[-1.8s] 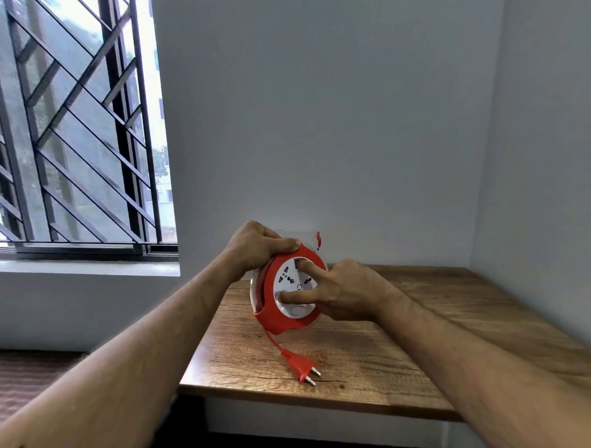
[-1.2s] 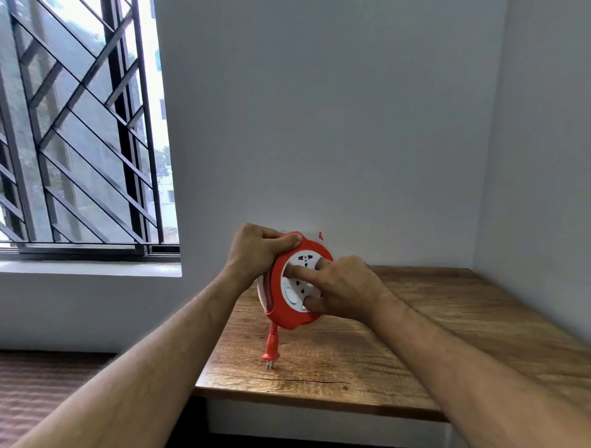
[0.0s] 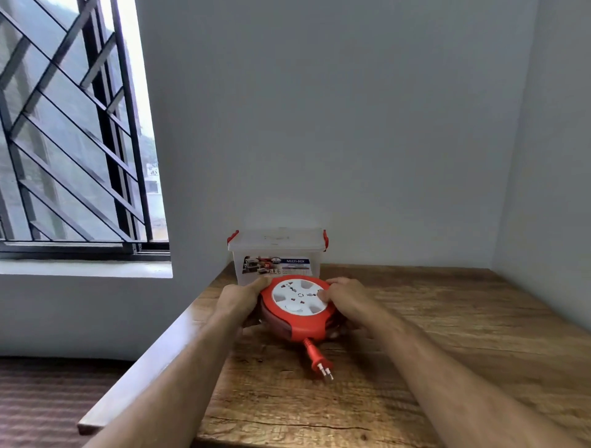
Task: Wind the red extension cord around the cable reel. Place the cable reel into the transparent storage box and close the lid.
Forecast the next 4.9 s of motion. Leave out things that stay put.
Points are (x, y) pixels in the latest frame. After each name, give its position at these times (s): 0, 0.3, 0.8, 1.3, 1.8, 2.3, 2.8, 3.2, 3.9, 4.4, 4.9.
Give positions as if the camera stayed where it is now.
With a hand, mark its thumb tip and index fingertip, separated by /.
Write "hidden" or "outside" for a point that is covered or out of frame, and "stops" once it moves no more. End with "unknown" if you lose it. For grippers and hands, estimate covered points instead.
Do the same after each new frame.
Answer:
red and white extension cord reel: (298, 306) (293, 314) (295, 340) stops
transparent storage box with red latches: (277, 261) (277, 261) (275, 263) (292, 269) (349, 291) (355, 293) (353, 294) (353, 294) (344, 290) (321, 281) (305, 280)
transparent plastic box lid: (277, 238) (277, 238) (275, 237) (290, 241) (345, 256) (352, 259) (350, 259) (346, 257) (352, 255) (354, 218) (410, 272)
left hand: (270, 279)/(267, 291) (274, 284)/(262, 291) (257, 275)/(257, 292) (249, 278)/(253, 293) (267, 234)/(271, 255) (298, 247)/(285, 256) (292, 274)/(298, 275) (299, 278)/(306, 278) (289, 273)/(295, 277) (271, 243)/(266, 243) (268, 256)/(255, 241)
right hand: (321, 294)/(324, 283) (312, 301)/(325, 303) (323, 233)/(333, 251) (333, 239)/(339, 245) (397, 260)/(410, 265) (409, 248)/(419, 265) (416, 283)/(410, 292) (355, 238)/(359, 243) (295, 245)/(297, 238) (333, 193)/(342, 184) (450, 255)/(469, 253)

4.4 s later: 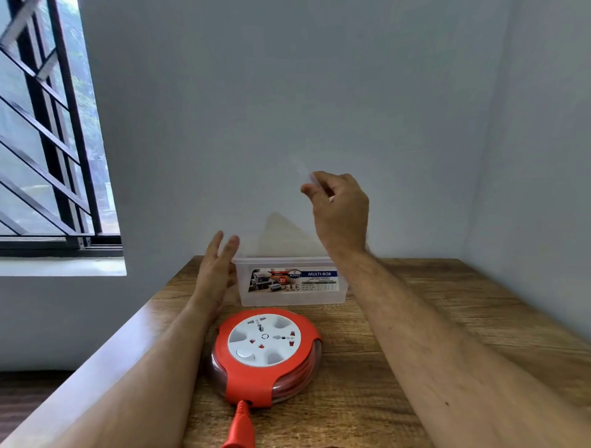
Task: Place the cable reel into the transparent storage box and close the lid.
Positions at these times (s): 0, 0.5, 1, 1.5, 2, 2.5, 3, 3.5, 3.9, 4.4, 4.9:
red and white extension cord reel: (265, 354) (265, 354) (265, 354) (265, 354) (265, 338) (284, 235) (286, 270) (286, 275) (293, 272) stops
transparent storage box with red latches: (292, 278) (274, 277) (278, 280) (278, 280) (278, 280) (278, 282) (278, 283) (277, 284) (281, 285) stops
transparent plastic box lid: (328, 208) (386, 265) (394, 289) (407, 286) (407, 286) (407, 286) (407, 286) (407, 286) (407, 286) (407, 286) (400, 271)
left hand: (235, 236)/(231, 236) (232, 250)/(218, 234) (232, 242)/(208, 222) (204, 245)/(229, 249) (215, 245)/(233, 263) (216, 252)/(231, 264) (220, 250)/(230, 264) (219, 249)/(229, 267) (221, 249)/(230, 266) (218, 250)/(229, 265) (216, 248)/(230, 265)
right hand: (305, 179)/(316, 169) (427, 247)/(446, 245) (381, 267)/(385, 255) (272, 331)/(304, 311) (273, 307)/(279, 315) (300, 229)/(300, 234) (299, 243)/(298, 254) (293, 251)/(311, 241) (347, 236)/(346, 234) (339, 303)/(337, 297) (360, 251)/(360, 250)

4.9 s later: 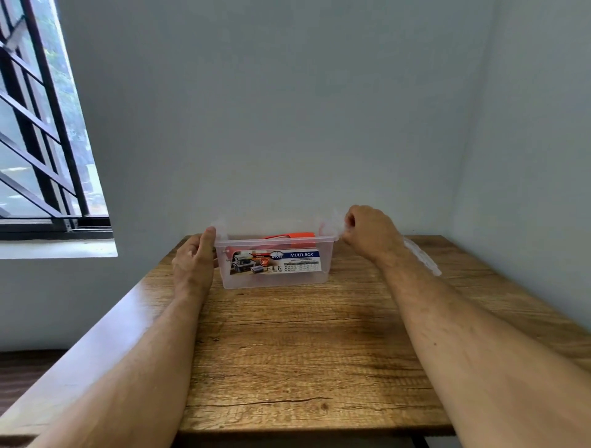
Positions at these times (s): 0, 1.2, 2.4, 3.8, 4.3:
transparent plastic box lid: (383, 245) (277, 218) (280, 223) stops
left hand: (208, 225)/(222, 242) (221, 220)/(228, 226) (234, 220)/(232, 235) (221, 221)/(224, 227) (221, 127)/(217, 125)
right hand: (347, 227)/(347, 226) (327, 221)/(335, 228) (321, 219)/(337, 220) (337, 215)/(333, 220) (303, 160)/(310, 158)

